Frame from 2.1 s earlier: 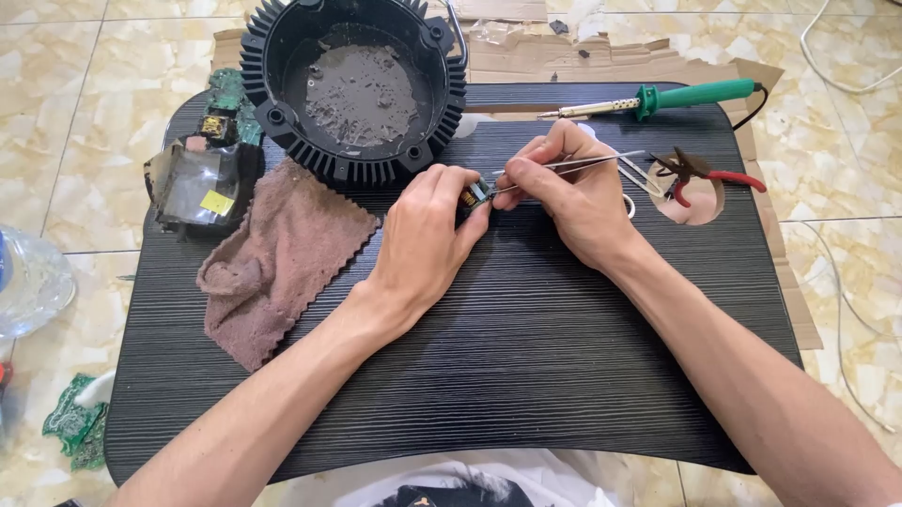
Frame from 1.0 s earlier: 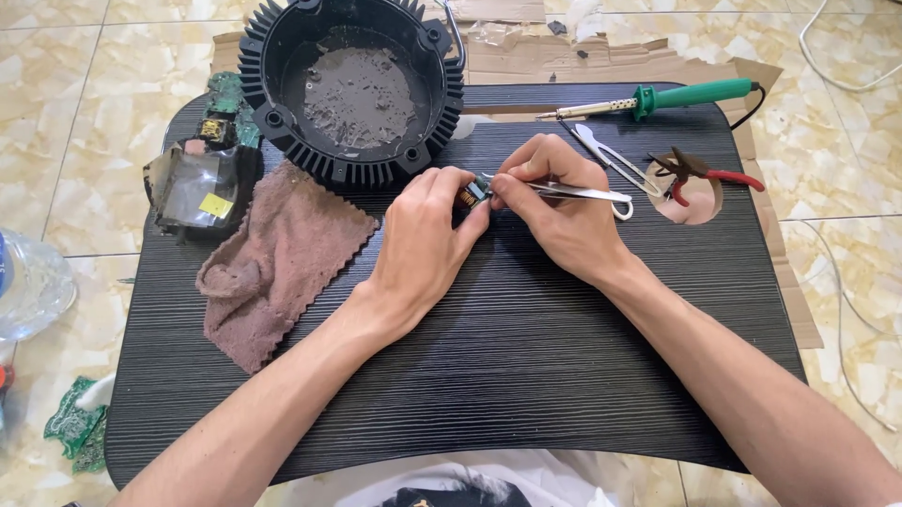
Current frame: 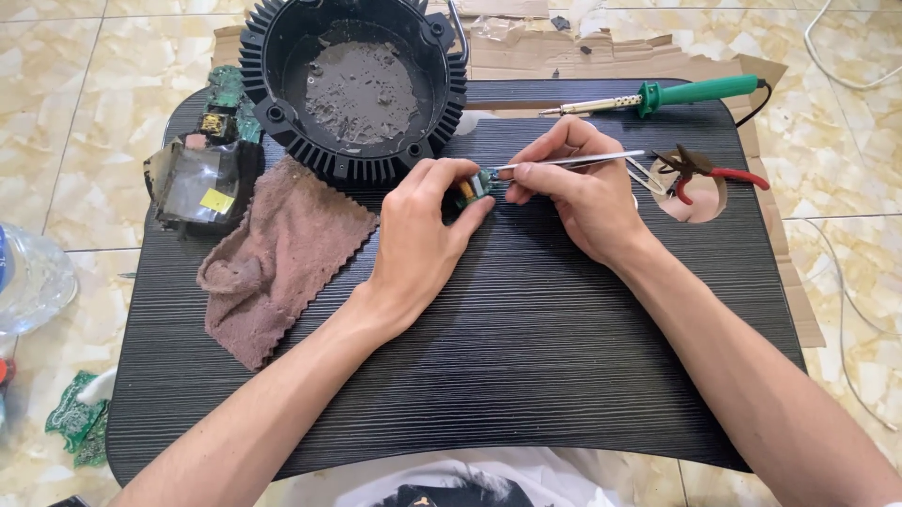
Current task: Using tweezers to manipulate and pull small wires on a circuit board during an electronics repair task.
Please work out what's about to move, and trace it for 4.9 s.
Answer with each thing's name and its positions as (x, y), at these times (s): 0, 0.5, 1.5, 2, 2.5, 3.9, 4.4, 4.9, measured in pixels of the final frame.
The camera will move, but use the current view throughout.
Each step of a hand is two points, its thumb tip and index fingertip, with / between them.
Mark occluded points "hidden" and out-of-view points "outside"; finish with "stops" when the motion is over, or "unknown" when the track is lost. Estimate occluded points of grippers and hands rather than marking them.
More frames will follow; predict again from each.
metal tweezers: (567, 162) (570, 161) (562, 166) (552, 182) (576, 157) (566, 163) (562, 160) (552, 161)
left hand: (489, 199)/(478, 168) (491, 197)/(479, 166) (490, 194)/(479, 162) (490, 190)/(475, 162) (492, 190)/(480, 160) (490, 198)/(479, 166) (460, 202)/(481, 154) (458, 202)/(473, 166)
right hand: (517, 168)/(530, 156) (520, 167)/(530, 158) (512, 163)/(516, 169) (505, 179)/(507, 174) (537, 148)/(542, 143) (524, 166)/(537, 156) (514, 167)/(528, 157) (511, 168)/(523, 158)

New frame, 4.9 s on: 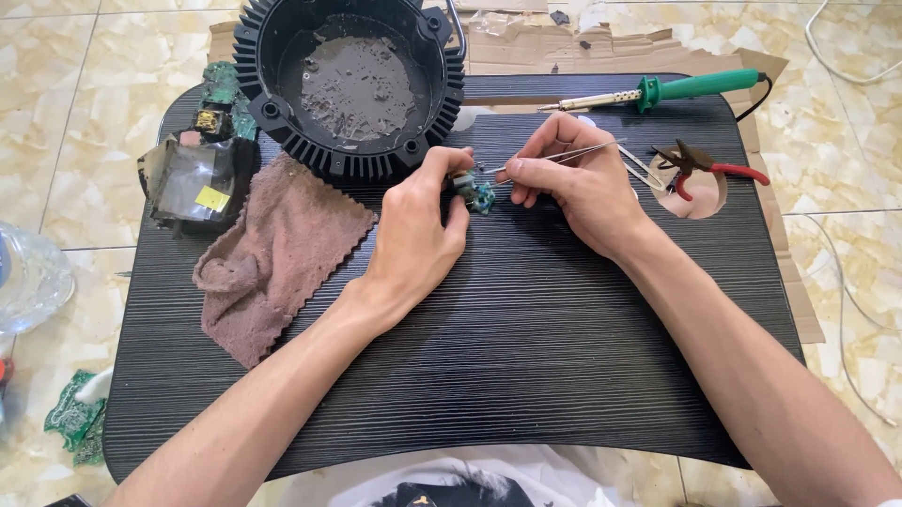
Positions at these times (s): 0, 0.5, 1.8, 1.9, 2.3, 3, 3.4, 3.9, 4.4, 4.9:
small green circuit board: (472, 190) (476, 189) (484, 188) (485, 189) (488, 186) (498, 190) (502, 195) (504, 209) stops
metal tweezers: (550, 159) (548, 159) (555, 161) (555, 159) (561, 160) (567, 163) stops
left hand: (456, 201)/(471, 165) (482, 214)/(470, 150) (495, 213)/(486, 155) (495, 213)/(486, 156) (486, 199)/(487, 157) (488, 189)/(492, 156) (489, 191)/(491, 161) (489, 194)/(511, 180) stops
right hand: (509, 166)/(521, 157) (497, 174)/(509, 165) (503, 182)/(515, 176) (503, 179)/(516, 173) (508, 174)/(522, 172) (520, 169)/(538, 174) (525, 171)/(544, 178) (516, 183)/(533, 183) (523, 181)/(543, 183) (528, 176)/(548, 180)

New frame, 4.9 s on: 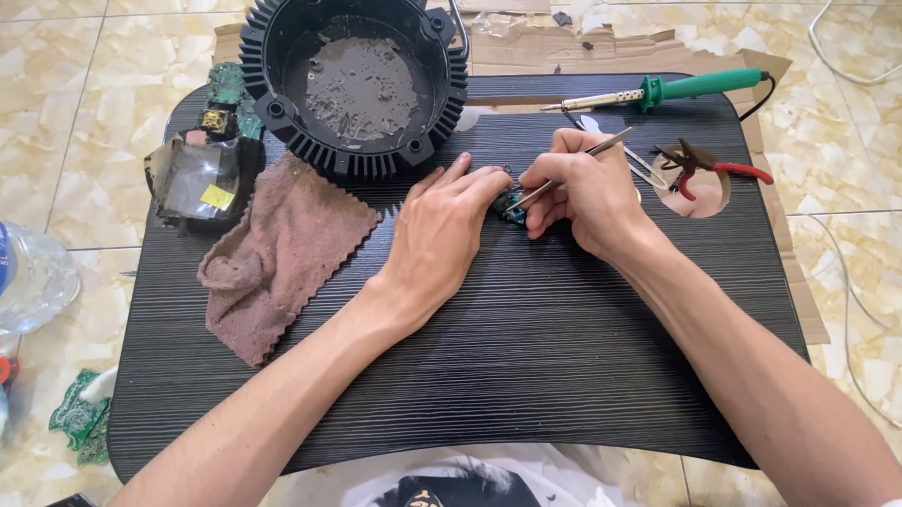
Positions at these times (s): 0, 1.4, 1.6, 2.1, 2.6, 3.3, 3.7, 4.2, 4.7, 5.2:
small green circuit board: (509, 204) (492, 192) (493, 189) (493, 186) (491, 184) (492, 187) (497, 191) (497, 191) (497, 194) (490, 189)
left hand: (492, 190)/(513, 179) (486, 198)/(485, 174) (487, 196)/(483, 170) (482, 194)/(483, 172) (485, 193)/(484, 170) (483, 193)/(483, 172) (486, 198)/(488, 178) (488, 195)/(489, 175) (493, 198)/(489, 177) (488, 202)/(483, 182)

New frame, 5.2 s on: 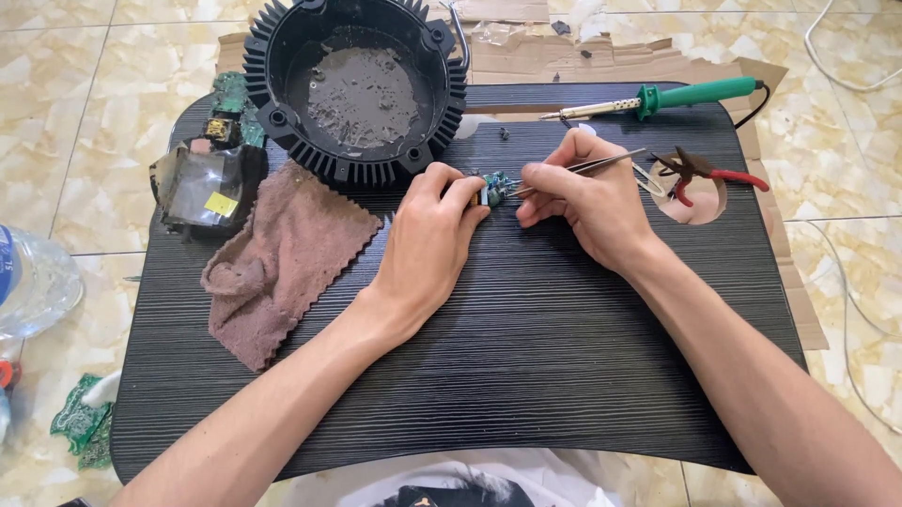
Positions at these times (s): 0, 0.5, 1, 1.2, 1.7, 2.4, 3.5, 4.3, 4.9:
metal tweezers: (575, 169) (567, 167) (567, 137) (581, 150) (565, 168) (562, 169) (571, 164) (556, 172) (560, 181)
right hand: (527, 168)/(547, 173) (518, 150)/(539, 168) (520, 121)/(540, 133) (527, 137)/(545, 145) (512, 169)/(532, 174) (508, 157)/(530, 176) (517, 163)/(533, 165) (504, 182)/(518, 178) (508, 188)/(523, 184)

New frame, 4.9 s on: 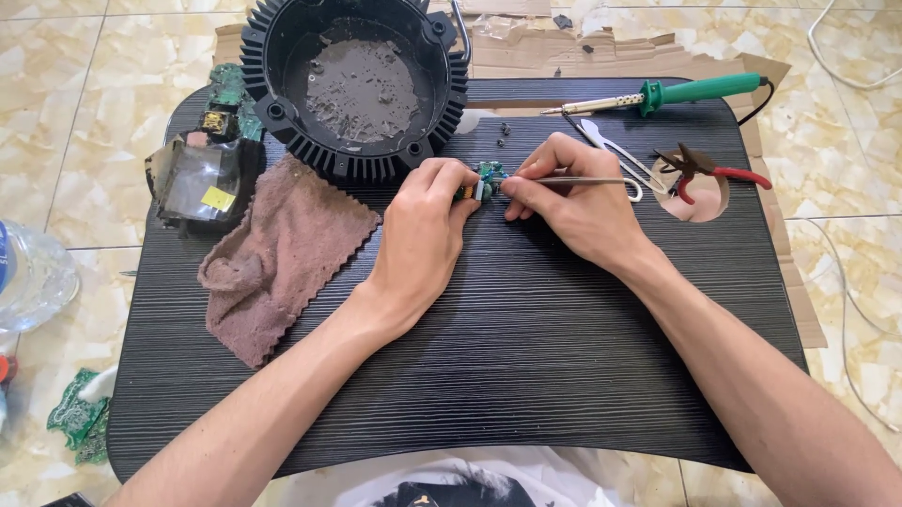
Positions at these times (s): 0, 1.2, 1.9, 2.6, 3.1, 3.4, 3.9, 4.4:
small green circuit board: (485, 180) (491, 190) (493, 188) (494, 187) (497, 190) (498, 190) (492, 186) (501, 191)
left hand: (475, 199)/(477, 182) (469, 191)/(487, 167) (490, 196)/(481, 180) (487, 198)/(483, 184) (487, 197)/(483, 192) stops
right hand: (509, 187)/(524, 183) (513, 184)/(522, 168) (515, 183)/(521, 180) (518, 182)/(528, 182) (515, 179)/(526, 174) (516, 182)/(531, 176) (501, 187)/(523, 184) (517, 173)/(538, 169)

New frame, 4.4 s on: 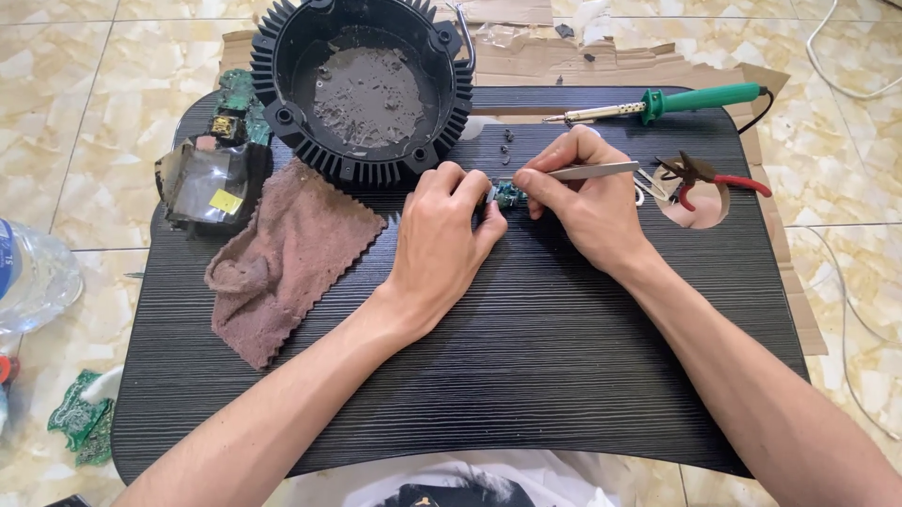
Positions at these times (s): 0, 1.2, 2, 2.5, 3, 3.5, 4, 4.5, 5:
small green circuit board: (503, 194) (507, 193) (503, 196) (491, 191) (486, 183) (460, 215) (456, 214) (472, 207) (479, 199)
metal tweezers: (572, 173) (578, 165) (576, 179) (585, 162) (581, 160) (549, 178) (557, 159) (546, 130) (542, 106)
left hand: (491, 204)/(486, 195) (486, 201)/(500, 173) (489, 202)/(495, 183) (498, 207)/(480, 195) (490, 195)/(474, 188) (457, 229)/(447, 216) (451, 232)/(445, 211) (466, 220)/(463, 203) (484, 211)/(475, 196)
right hand: (520, 177)/(540, 172) (530, 178)/(544, 175) (530, 192)/(554, 194) (546, 160)/(562, 162) (547, 154)/(556, 153) (502, 167)/(485, 185) (510, 149)/(492, 154) (510, 118)/(492, 118) (509, 91)/(488, 92)

